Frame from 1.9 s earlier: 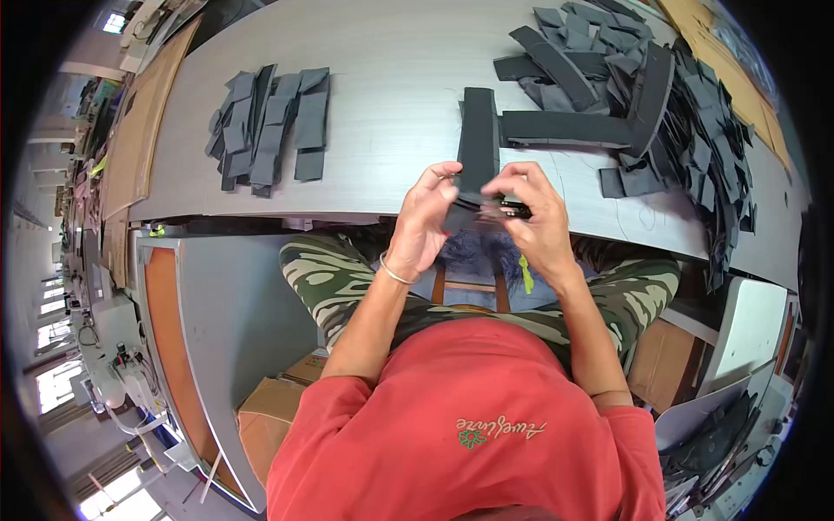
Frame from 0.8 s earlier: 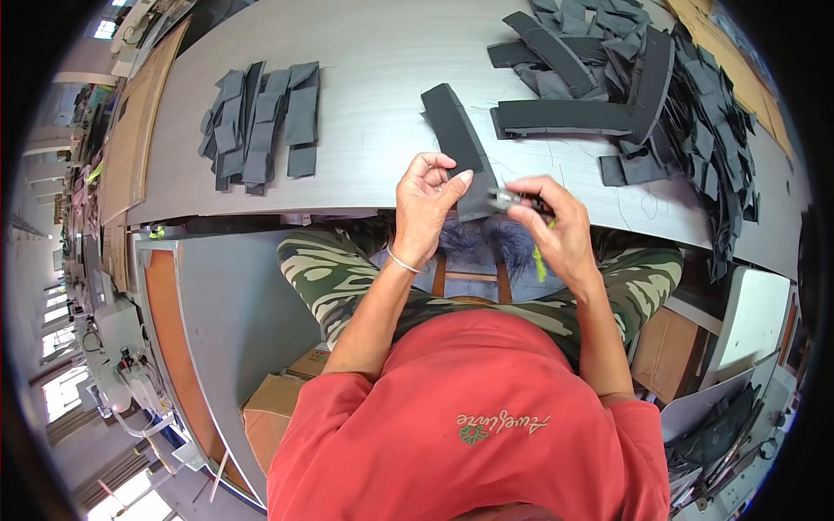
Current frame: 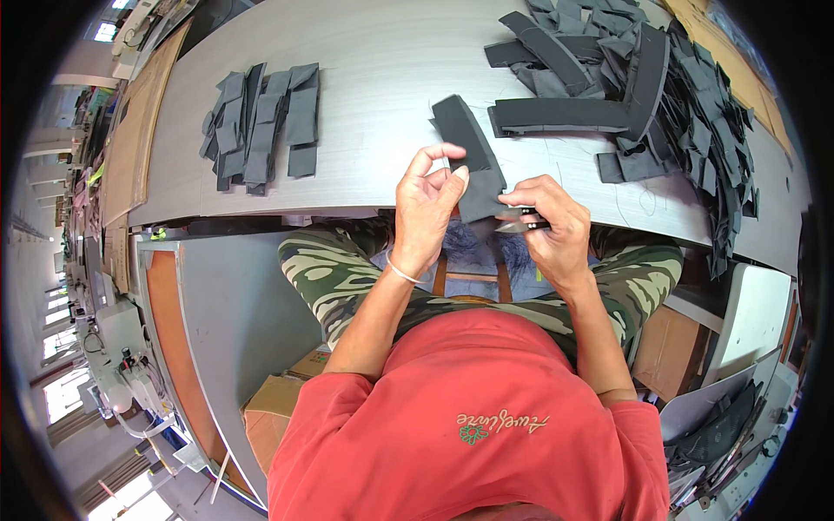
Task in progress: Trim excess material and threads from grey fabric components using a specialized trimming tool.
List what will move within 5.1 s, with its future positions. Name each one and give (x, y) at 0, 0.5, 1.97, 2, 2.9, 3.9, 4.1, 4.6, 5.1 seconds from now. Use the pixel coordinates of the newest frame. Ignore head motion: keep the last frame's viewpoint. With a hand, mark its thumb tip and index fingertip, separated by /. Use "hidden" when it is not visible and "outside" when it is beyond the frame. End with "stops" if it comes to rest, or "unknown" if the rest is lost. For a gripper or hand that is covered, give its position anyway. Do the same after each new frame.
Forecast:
thread snips with yellow ribbon: (524, 219) (517, 177) (512, 195) (516, 184) (573, 190) (488, 231) (510, 204) (508, 212) (530, 196)
grey fabric strip with flaps: (470, 162) (477, 236) (469, 248) (471, 248) (481, 197) (447, 176) (438, 171) (439, 174) (445, 176)
left hand: (461, 169)/(465, 156) (481, 191)/(487, 190) (453, 174)/(486, 179) (451, 174)/(490, 182) (454, 210)/(512, 196) (446, 166)/(430, 151) (454, 172)/(415, 145) (473, 190)/(426, 155) (477, 199)/(405, 145)
right hand: (520, 216)/(506, 195) (516, 175)/(518, 174) (488, 200)/(490, 177) (489, 190)/(490, 176) (520, 206)/(517, 182) (496, 221)/(473, 196) (495, 211)/(482, 186) (494, 212)/(490, 198) (503, 203)/(508, 169)

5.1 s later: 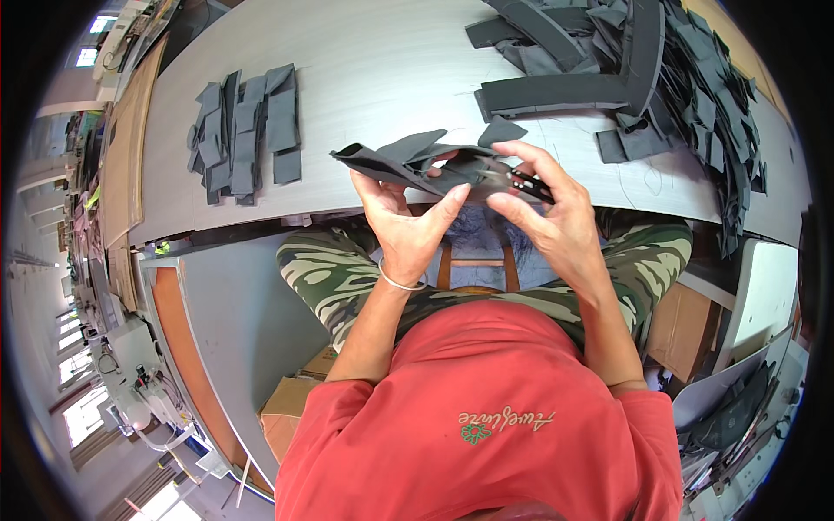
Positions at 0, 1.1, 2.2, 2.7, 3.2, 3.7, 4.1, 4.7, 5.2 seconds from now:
thread snips with yellow ribbon: (524, 184) (504, 191) (481, 176) (531, 166) (478, 153) (534, 133) (497, 228) (491, 183) (524, 171)
grey fabric strip with flaps: (430, 169) (432, 172) (428, 170) (439, 163) (463, 192) (460, 210) (466, 203) stops
left hand: (467, 191)/(385, 140) (472, 201)/(389, 152) (475, 196)/(397, 153) (434, 154)/(413, 128) (466, 178)/(446, 133) (468, 194)/(468, 153) (453, 168)/(458, 148) (477, 202)/(452, 141) (461, 201)/(464, 181)
right hand: (494, 193)/(498, 156) (505, 199)/(506, 181) (487, 179)/(485, 174) (519, 175)/(512, 156) (490, 161)/(480, 145) (514, 138)/(508, 117) (486, 214)/(483, 206) (496, 192)/(489, 174) (518, 178)/(508, 167)

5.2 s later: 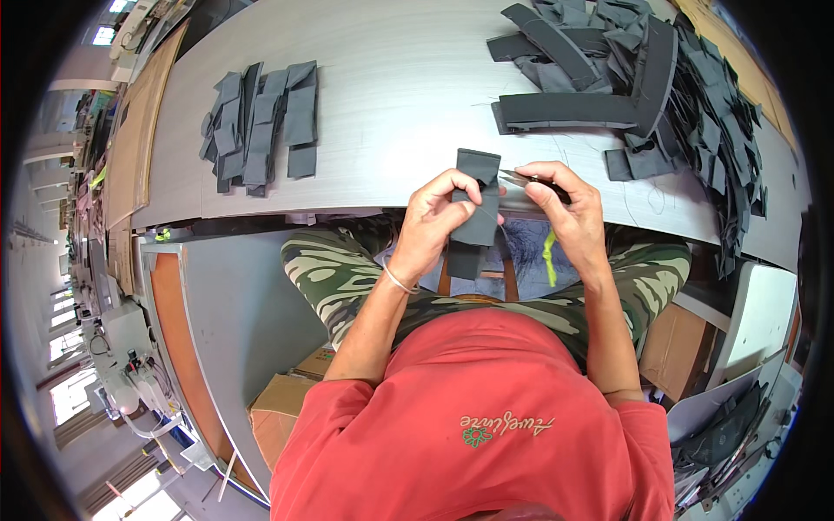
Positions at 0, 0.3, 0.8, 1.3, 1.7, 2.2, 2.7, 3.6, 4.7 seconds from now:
thread snips with yellow ribbon: (534, 184) (526, 195) (519, 198) (539, 180) (527, 187) (530, 185) (520, 194) (582, 278) (521, 193)
grey fabric strip with flaps: (476, 211) (470, 207) (470, 208) (485, 214) (479, 205) (468, 205) (472, 209) (453, 168) (482, 173)
left hand: (472, 208)/(476, 189) (464, 208)/(479, 162) (462, 210)/(476, 158) (481, 224)/(480, 159) (473, 180)/(472, 206) (464, 182)/(447, 215) (470, 191)/(458, 216) (471, 208)/(479, 185) (480, 213)/(461, 169)
right hand: (528, 189)/(519, 178) (525, 200)/(520, 185) (519, 201)/(515, 189) (521, 186)/(518, 174) (519, 183)/(526, 184) (536, 193)/(527, 172) (529, 198)/(521, 185) (544, 274)/(531, 272) (490, 206)/(494, 191)

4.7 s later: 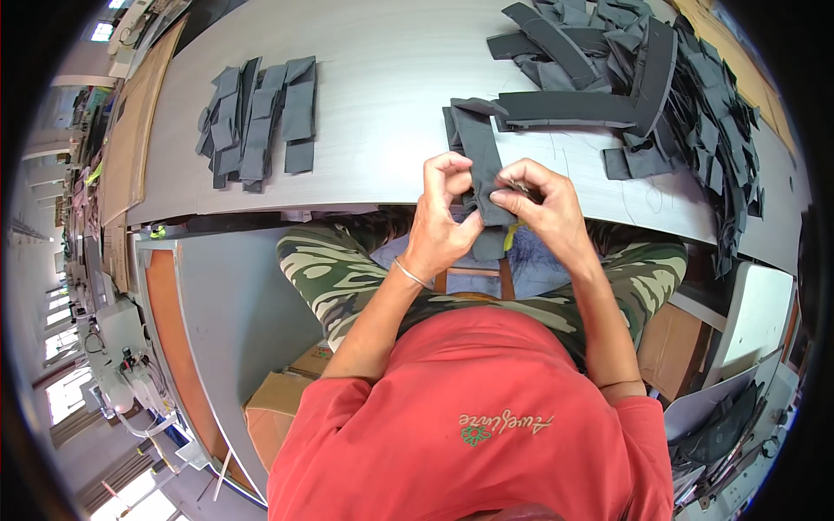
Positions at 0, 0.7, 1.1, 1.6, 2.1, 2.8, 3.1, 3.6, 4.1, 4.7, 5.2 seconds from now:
thread snips with yellow ribbon: (521, 190) (531, 190) (519, 176) (499, 185) (550, 157) (550, 164) (539, 172) (536, 173) (538, 198) (533, 193) hidden
grey fabric strip with flaps: (482, 169) (464, 156) (475, 162) (481, 163) (494, 163) (512, 154) (499, 172) (488, 163) (492, 168) (490, 168) (482, 172)
left hand: (479, 209)/(462, 165) (472, 181)/(467, 160) (478, 192)/(479, 167) (482, 203)/(482, 191) (493, 206)/(488, 195) (498, 208)/(498, 182) (506, 171)/(485, 127) (511, 161)/(490, 138) (508, 165)/(488, 144) (502, 169)/(488, 145) (493, 179)/(482, 144)
right hand: (491, 202)/(494, 187) (512, 203)/(509, 175) (518, 183)/(517, 166) (499, 194)/(498, 176) (528, 155)/(528, 146) (514, 167)/(529, 134) (508, 178)/(515, 149) (520, 174)/(524, 147) (546, 203)/(544, 188) (541, 200)/(539, 189) (516, 198)/(526, 193)

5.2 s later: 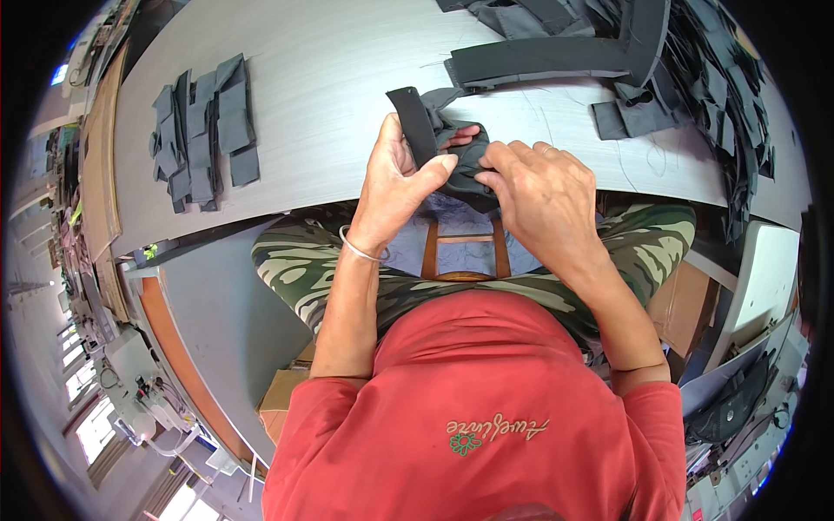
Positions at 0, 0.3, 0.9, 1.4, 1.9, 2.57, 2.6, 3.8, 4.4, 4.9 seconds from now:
thread snips with yellow ribbon: hidden hidden hidden hidden (493, 151) (541, 220) (538, 218) (625, 111) (625, 122) (534, 98)
grey fabric strip with flaps: (440, 150) (438, 148) (440, 148) (439, 147) (436, 149) (407, 161) (406, 161) (198, 133) (216, 142) (216, 142)
grey fabric strip with flaps: (538, 59) (538, 59) (538, 59) (538, 59) (538, 59) (538, 59) (538, 59) (538, 59) (512, 74) (452, 127)
left hand: (454, 156)/(438, 116) (456, 158)/(438, 116) (458, 158)/(439, 117) (455, 158)/(437, 121) (452, 157)/(436, 119) (413, 157)/(391, 116) (408, 156)/(386, 115) (229, 108)/(184, 94) (484, 117)/(483, 55) (473, 169)/(420, 133)
right hand: (486, 175)/(498, 166) (477, 171)/(486, 162) (493, 165)/(498, 156) (485, 168)/(489, 159) (486, 164)/(489, 149) (520, 234)/(514, 225) (525, 246)/(519, 236) (613, 103)/(612, 88) (603, 119)/(610, 88) (531, 110)/(529, 82)

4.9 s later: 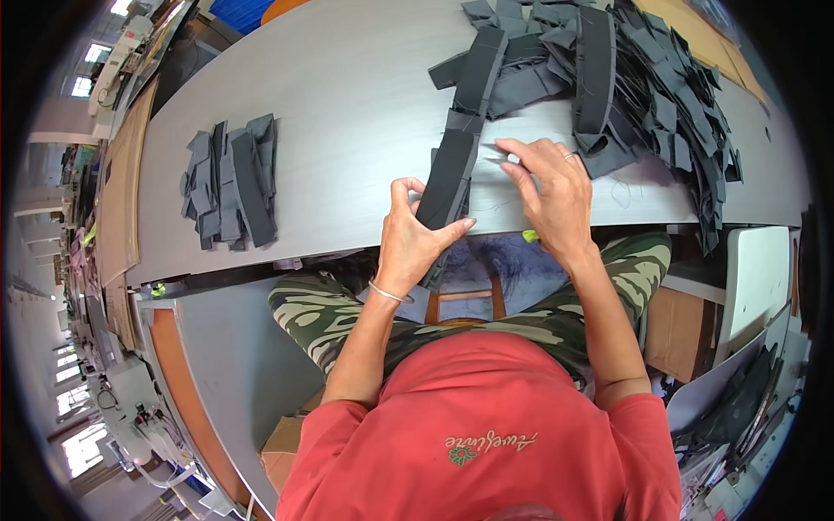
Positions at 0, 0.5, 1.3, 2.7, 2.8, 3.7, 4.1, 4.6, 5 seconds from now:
thread snips with yellow ribbon: (508, 158) (478, 130) (479, 185) (490, 194) (491, 194) (472, 200) (500, 203) (462, 237) (500, 214)
grey fabric strip with flaps: (446, 186) (438, 202) (434, 222) (452, 231) (452, 231) (456, 237) (440, 214) stops
grey fabric strip with flaps: (480, 70) (463, 79) stops
left hand: (465, 221)/(421, 194) (448, 240)/(414, 203) (440, 215)/(440, 198) (442, 224)/(454, 208) (441, 225)/(453, 209) (455, 239)/(452, 214) (421, 214)/(426, 194) (431, 216)/(423, 192) (429, 216)/(419, 192)
right hand: (507, 167)/(503, 145) (490, 137)/(480, 123) (480, 192)/(471, 174) (494, 199)/(486, 184) (493, 198)/(488, 183) (480, 203)/(472, 192) (492, 201)/(486, 184) (470, 246)/(462, 231) (496, 221)/(488, 206)

